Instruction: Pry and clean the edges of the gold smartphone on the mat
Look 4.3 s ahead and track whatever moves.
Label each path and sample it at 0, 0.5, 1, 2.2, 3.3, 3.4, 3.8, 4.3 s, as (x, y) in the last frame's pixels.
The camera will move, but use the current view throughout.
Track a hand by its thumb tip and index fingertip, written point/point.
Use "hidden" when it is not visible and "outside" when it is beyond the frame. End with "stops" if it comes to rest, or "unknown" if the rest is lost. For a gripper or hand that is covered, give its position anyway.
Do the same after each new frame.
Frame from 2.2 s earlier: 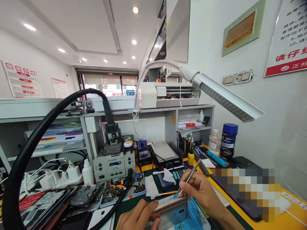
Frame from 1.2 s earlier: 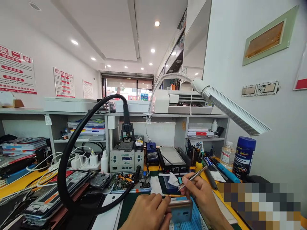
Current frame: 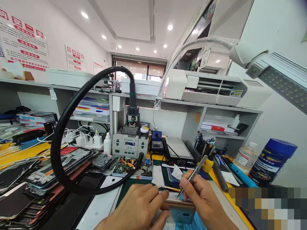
right hand: (182, 178)/(184, 193) (182, 180)/(184, 195) (182, 182)/(184, 198) (181, 182)/(183, 200) (184, 180)/(188, 198) (184, 180)/(187, 198) (185, 180)/(188, 198) (188, 178)/(192, 195)

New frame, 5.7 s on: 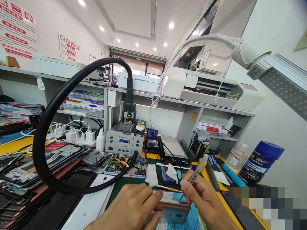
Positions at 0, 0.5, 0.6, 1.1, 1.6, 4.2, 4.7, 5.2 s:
metal tweezers: (194, 177) (193, 179) (193, 179) (192, 179) (193, 180) (165, 166) (168, 174) (169, 175)
right hand: (184, 178)/(188, 197) (182, 180)/(186, 197) (182, 181)/(185, 198) (180, 180)/(183, 198) (181, 180)/(182, 197) (171, 176)/(163, 168) (171, 179)/(164, 173) (188, 203)/(172, 196)

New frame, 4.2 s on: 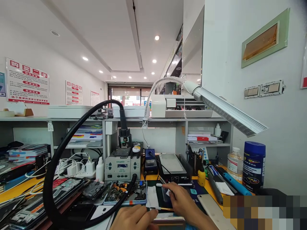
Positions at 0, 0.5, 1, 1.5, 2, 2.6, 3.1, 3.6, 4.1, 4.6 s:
metal tweezers: (164, 184) (166, 193) stops
right hand: (170, 195)/(161, 188) (170, 197)/(163, 192) (178, 213)/(164, 210) (177, 216)/(164, 219) (176, 216)/(163, 220) (171, 217)/(163, 221) (168, 217)/(163, 222) (166, 218)/(164, 222) stops

